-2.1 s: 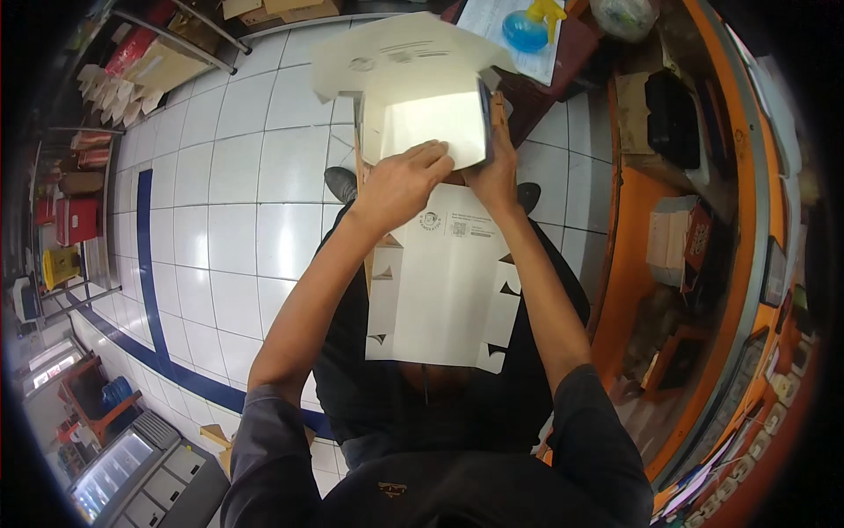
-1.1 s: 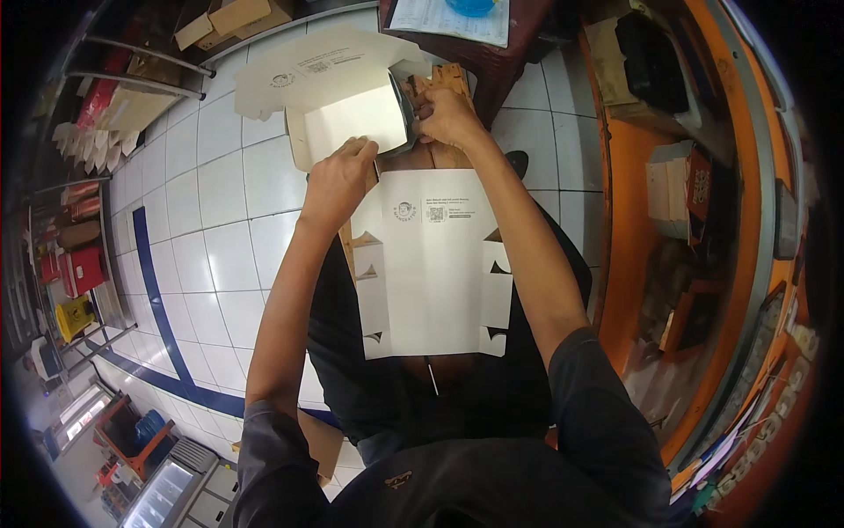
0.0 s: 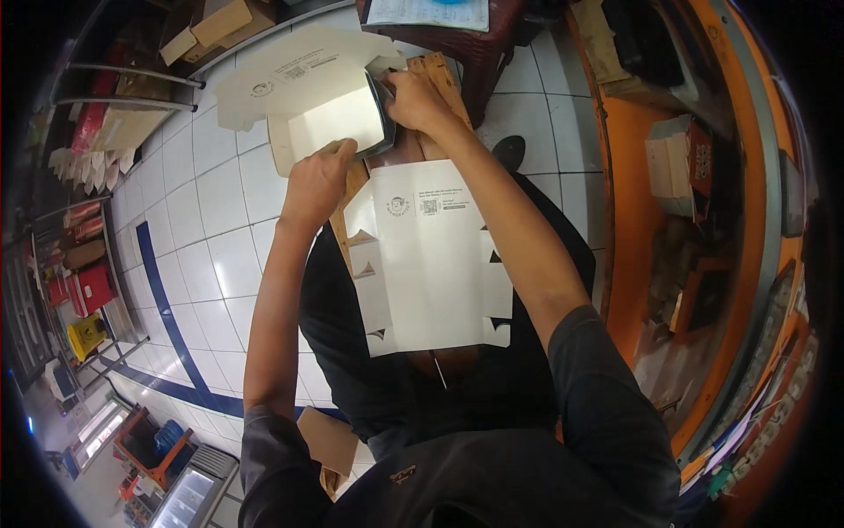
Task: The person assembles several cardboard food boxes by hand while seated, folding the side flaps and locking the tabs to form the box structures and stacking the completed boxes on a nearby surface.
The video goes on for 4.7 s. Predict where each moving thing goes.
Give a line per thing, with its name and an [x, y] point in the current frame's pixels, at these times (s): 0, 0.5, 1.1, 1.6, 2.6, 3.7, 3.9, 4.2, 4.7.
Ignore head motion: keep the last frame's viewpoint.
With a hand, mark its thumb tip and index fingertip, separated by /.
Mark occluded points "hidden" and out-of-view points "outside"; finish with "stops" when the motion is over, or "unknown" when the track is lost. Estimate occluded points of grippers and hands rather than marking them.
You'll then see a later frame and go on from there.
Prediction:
white and blue cardboard food box: [324, 106] [331, 105] [361, 101] [358, 102] [341, 83] stops
white and blue cardboard food box: [429, 259] [429, 259] [429, 259] [429, 259] [432, 251] [431, 262] [422, 267] [421, 269] [447, 300]
left hand: [337, 164]/[343, 156] [344, 168]/[341, 160] [315, 120]/[310, 119] [316, 122]/[306, 114] [389, 354]/[369, 346] [385, 317]/[389, 320] [362, 288]/[358, 297] [354, 277]/[347, 286] [391, 331]/[376, 315]
right hand: [386, 98]/[384, 87] [388, 98]/[392, 92] [416, 57]/[428, 69] [419, 75]/[436, 65] [410, 278]/[406, 282] [402, 308]/[399, 303] [397, 317]/[393, 306] [398, 319]/[392, 306] [402, 327]/[399, 314]

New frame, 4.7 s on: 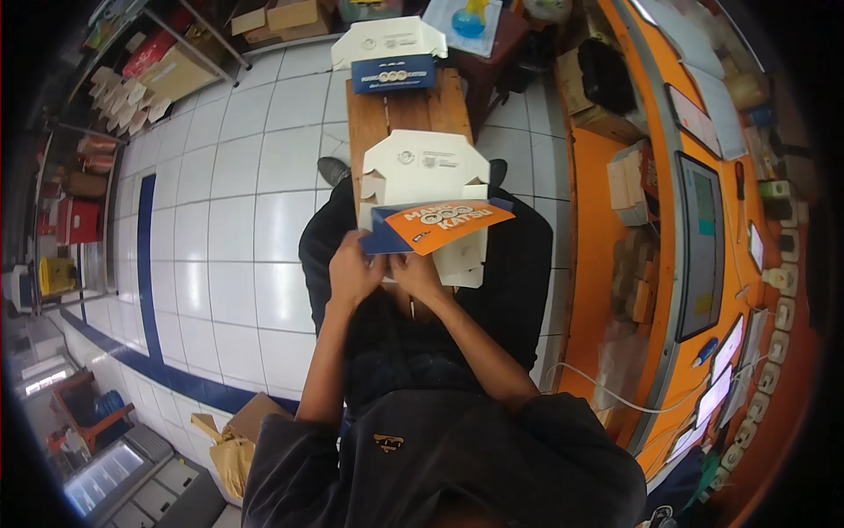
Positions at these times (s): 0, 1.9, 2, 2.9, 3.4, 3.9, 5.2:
white and blue cardboard food box: [433, 230] [447, 305] [450, 300] [401, 216] [294, 62] [413, 66] [386, 69]
left hand: [381, 250]/[370, 236] [407, 344]/[407, 337] [408, 344]/[406, 340] [403, 295]/[392, 266] [308, 122]/[311, 115] [409, 104]/[418, 100] [383, 108]/[392, 101]
right hand: [390, 251]/[389, 241] [436, 352]/[440, 350] [437, 350]/[441, 347] [419, 284]/[409, 259] [425, 79]/[423, 53] [438, 100]/[447, 79] [430, 102]/[434, 95]

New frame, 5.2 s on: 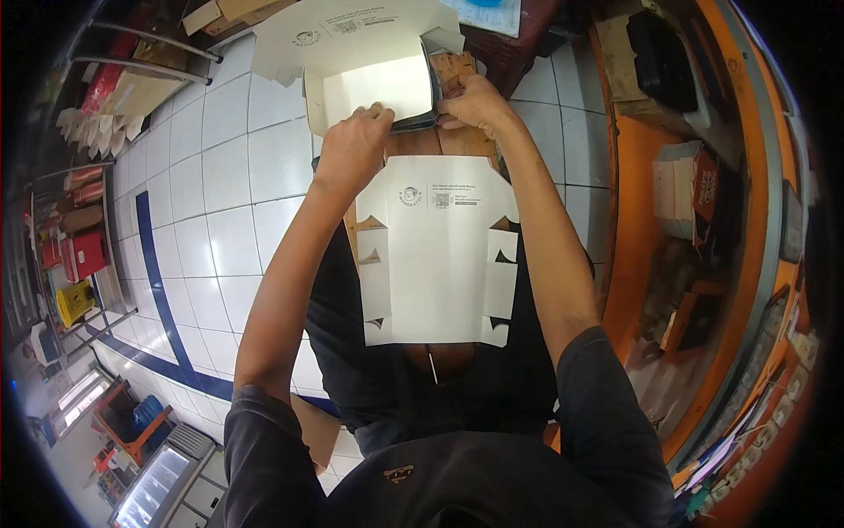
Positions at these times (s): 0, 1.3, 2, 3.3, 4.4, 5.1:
white and blue cardboard food box: [437, 253] [437, 253] [437, 253] [419, 321] [487, 364] [508, 416]
left hand: [370, 131]/[383, 118] [310, 90]/[300, 93] [317, 105]/[315, 106] [402, 350]/[399, 351] [382, 307]/[376, 308] [369, 314]/[361, 279]
right hand: [436, 107]/[441, 93] [421, 41]/[429, 68] [433, 58]/[444, 64] [418, 277]/[412, 279] [389, 318]/[386, 310] [390, 371]/[377, 338]

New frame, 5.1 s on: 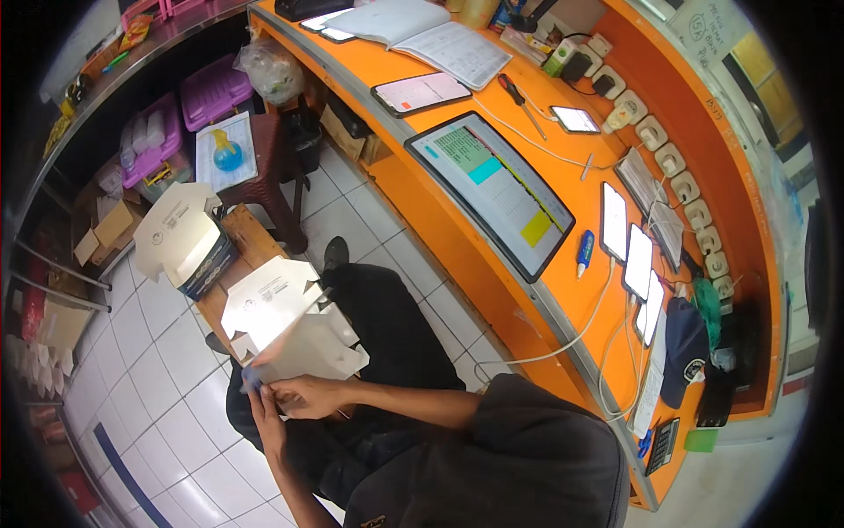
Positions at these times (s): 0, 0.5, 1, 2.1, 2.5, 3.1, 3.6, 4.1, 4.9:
white and blue cardboard food box: [306, 350] [340, 383] [342, 404] [337, 400] [281, 383] [146, 269] [181, 250] stops
left hand: [256, 389]/[248, 377] [309, 424]/[311, 414] [326, 470]/[326, 464] [338, 448]/[333, 453] [313, 428]/[308, 426] [184, 304]/[182, 294] [201, 277]/[203, 269] [207, 283]/[207, 272] [213, 282]/[207, 276]
right hand: [287, 417]/[266, 399] [377, 418]/[375, 415] [369, 425]/[372, 427] [370, 429]/[372, 420] [330, 432]/[306, 408] [217, 250]/[215, 226] [226, 239]/[227, 232] [226, 251]/[222, 242] [210, 216]/[219, 222]

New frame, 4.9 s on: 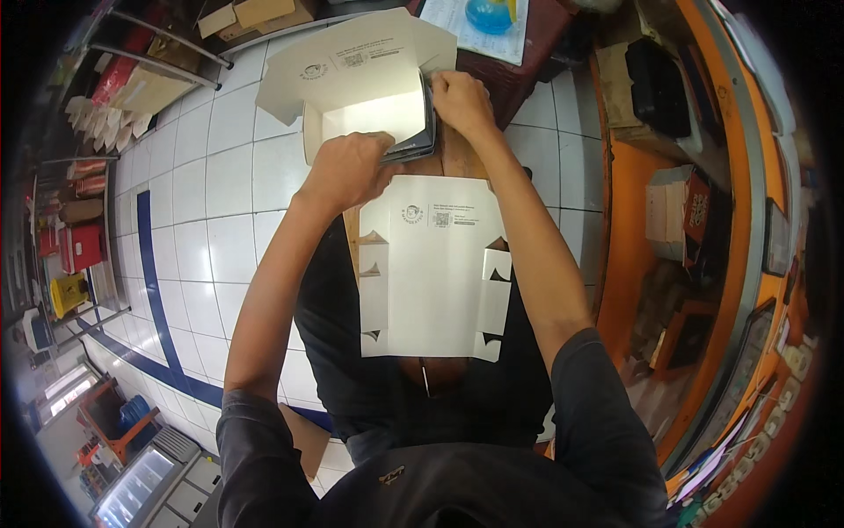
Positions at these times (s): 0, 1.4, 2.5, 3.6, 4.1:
white and blue cardboard food box: [434, 268] [434, 270] [428, 288] [420, 356] [453, 397]
left hand: [389, 165]/[384, 150] [372, 356]/[359, 343] [360, 290]/[344, 303] [369, 322]/[379, 303] [404, 434]/[416, 426]
right hand: [431, 74]/[436, 86] [410, 285]/[409, 285] [407, 330]/[405, 317] [450, 405]/[436, 381] [461, 434]/[464, 422]

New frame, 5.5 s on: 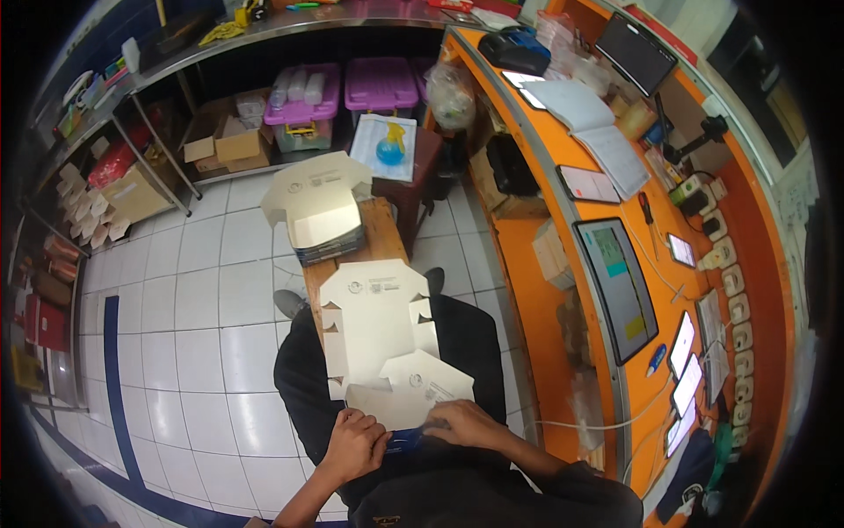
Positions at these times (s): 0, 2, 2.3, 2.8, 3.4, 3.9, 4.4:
white and blue cardboard food box: [406, 399] [312, 206] [314, 206] [313, 209] [309, 207] [313, 208] [310, 214]
left hand: [385, 437]/[380, 437] [336, 239]/[341, 230] [337, 243]/[341, 234] [336, 244]/[339, 239] [331, 247]/[334, 241] [330, 246]/[328, 243] [317, 255]/[313, 255]
right hand: [428, 432]/[433, 425] [356, 219]/[354, 219] [358, 226]/[355, 221] [356, 234]/[348, 220] [349, 203]/[350, 202] stops

